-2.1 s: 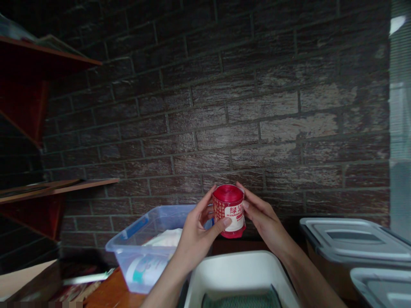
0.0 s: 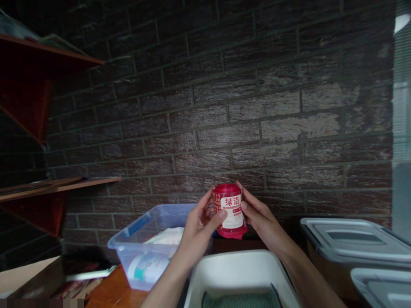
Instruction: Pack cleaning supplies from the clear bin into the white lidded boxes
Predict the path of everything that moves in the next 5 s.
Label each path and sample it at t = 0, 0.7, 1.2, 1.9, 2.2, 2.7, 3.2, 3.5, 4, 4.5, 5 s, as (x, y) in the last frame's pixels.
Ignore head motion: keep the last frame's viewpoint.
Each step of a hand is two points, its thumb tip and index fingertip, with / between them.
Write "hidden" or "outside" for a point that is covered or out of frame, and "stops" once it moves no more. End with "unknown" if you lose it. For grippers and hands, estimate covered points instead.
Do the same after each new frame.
red roll of trash bags with paper label: (230, 211) (226, 219) (229, 218) (230, 207) (228, 206) (224, 203) (225, 203) (222, 201) (229, 197) (222, 201) (224, 207)
left hand: (226, 211)/(220, 187) (226, 213)/(228, 199) (227, 211)/(231, 200) (222, 211)/(223, 190) (225, 212)/(221, 192) (220, 206)/(221, 192) (225, 210)/(222, 191) (226, 212)/(219, 187) (222, 207)/(216, 187) (226, 212)/(222, 196) (220, 205)/(220, 196)
right hand: (243, 203)/(238, 184) (233, 217)/(232, 187) (232, 222)/(235, 186) (240, 208)/(235, 186) (228, 225)/(228, 189) (227, 233)/(229, 188) (227, 223)/(230, 186) (231, 219)/(230, 186) (232, 212)/(234, 187) (227, 222)/(233, 187) (225, 222)/(225, 194)

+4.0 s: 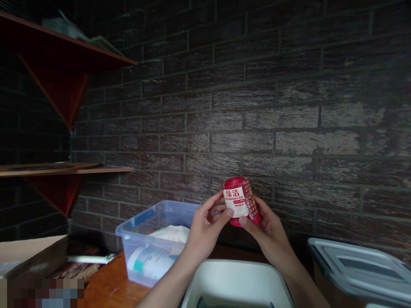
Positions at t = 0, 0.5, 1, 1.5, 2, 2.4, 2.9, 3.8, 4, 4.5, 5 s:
red roll of trash bags with paper label: (240, 202) (233, 205) (234, 211) (235, 214) (237, 210) (237, 208) (235, 207) (238, 208) (237, 208) (231, 204) (226, 206)
left hand: (233, 210)/(228, 190) (237, 216)/(233, 200) (231, 209)/(231, 199) (227, 205)/(232, 200) (225, 204)/(230, 195) (241, 222)/(236, 194) (230, 208)/(228, 193) (225, 203)/(224, 195) (223, 203)/(214, 191) (221, 203)/(212, 182) (233, 211)/(216, 183)
right hand: (243, 217)/(246, 193) (237, 227)/(245, 193) (235, 226)/(236, 198) (235, 228)/(234, 202) (240, 219)/(238, 202) (246, 215)/(240, 204) (241, 217)/(240, 199) (245, 216)/(239, 209) (244, 217)/(239, 208) (247, 213)/(242, 196) (240, 221)/(241, 198)

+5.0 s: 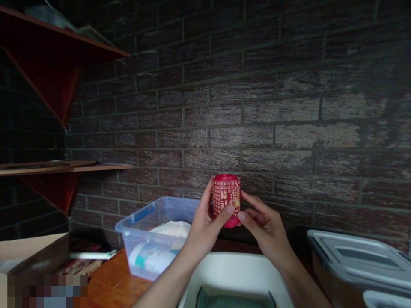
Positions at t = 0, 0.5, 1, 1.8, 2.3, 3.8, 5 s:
red roll of trash bags with paper label: (226, 200) (235, 201) (229, 199) (225, 201) (225, 206) (239, 223) (240, 219)
left hand: (233, 205)/(216, 177) (230, 202)/(232, 189) (222, 199)/(225, 187) (237, 209)/(227, 190) (227, 201)/(229, 193) (244, 241)/(241, 198) (227, 204)/(236, 200)
right hand: (240, 215)/(241, 192) (238, 215)/(241, 190) (240, 209)/(243, 190) (232, 225)/(236, 196) (241, 214)/(238, 198) (240, 226)/(237, 192) (251, 198)/(231, 216)

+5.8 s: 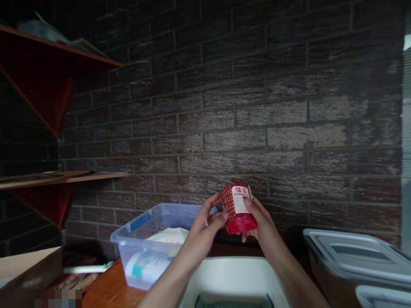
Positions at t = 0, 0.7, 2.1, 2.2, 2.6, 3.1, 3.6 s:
red roll of trash bags with paper label: (239, 208) (229, 204) (231, 211) (234, 211) (242, 206) (233, 214) (223, 226)
left hand: (228, 211)/(222, 194) (227, 210)/(226, 188) (233, 215)/(227, 195) (234, 218)/(227, 197) (240, 236)/(223, 192) (234, 229)/(226, 195) (219, 247)/(217, 209)
right hand: (245, 199)/(238, 195) (238, 212)/(244, 186) (244, 205)/(243, 200) (239, 212)/(242, 196) (260, 199)/(247, 197) (240, 213)/(238, 203) (225, 252)/(225, 212)

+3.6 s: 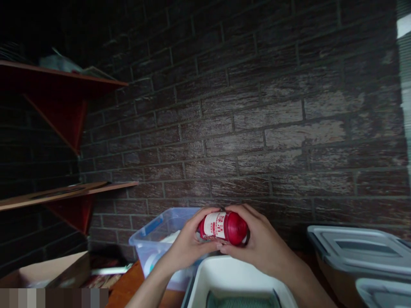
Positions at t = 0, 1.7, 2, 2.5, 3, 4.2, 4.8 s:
red roll of trash bags with paper label: (224, 227) (243, 291) (245, 290) (246, 292) (248, 291) (241, 299) (241, 299)
left hand: (223, 246)/(219, 212) outside/(241, 286) (235, 303)/(243, 282) outside/(247, 283) outside/(251, 273) (206, 231)/(210, 231) (190, 239)/(191, 239)
right hand: (226, 250)/(225, 214) (257, 307)/(254, 293) (253, 296)/(253, 281) outside/(251, 283) (257, 299)/(250, 286) (221, 230)/(226, 225) (207, 224)/(209, 219)

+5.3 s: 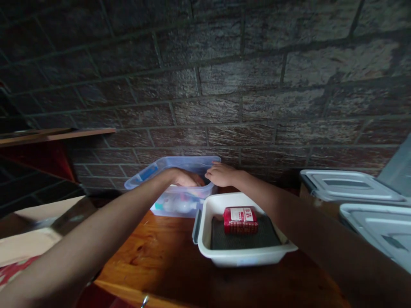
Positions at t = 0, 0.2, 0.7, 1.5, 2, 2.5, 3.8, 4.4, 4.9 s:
yellow and green sponge: hidden (197, 185) (225, 160) (241, 156) (241, 159) (246, 159) (244, 159) (244, 154) (253, 161)
left hand: (202, 186)/(201, 183) (200, 185)/(200, 184) (213, 143)/(220, 156) (233, 161)/(230, 159) (238, 167)/(230, 145) (241, 169)/(235, 145) (239, 162)/(233, 146) (239, 161)/(232, 144) (240, 164)/(240, 147)
right hand: (205, 185)/(205, 181) (204, 182)/(205, 178) (227, 162)/(225, 139) (246, 162)/(243, 151) (252, 167)/(249, 137) (251, 163)/(251, 139) (255, 153)/(250, 137) (250, 160)/(247, 146) (266, 168)/(250, 147)

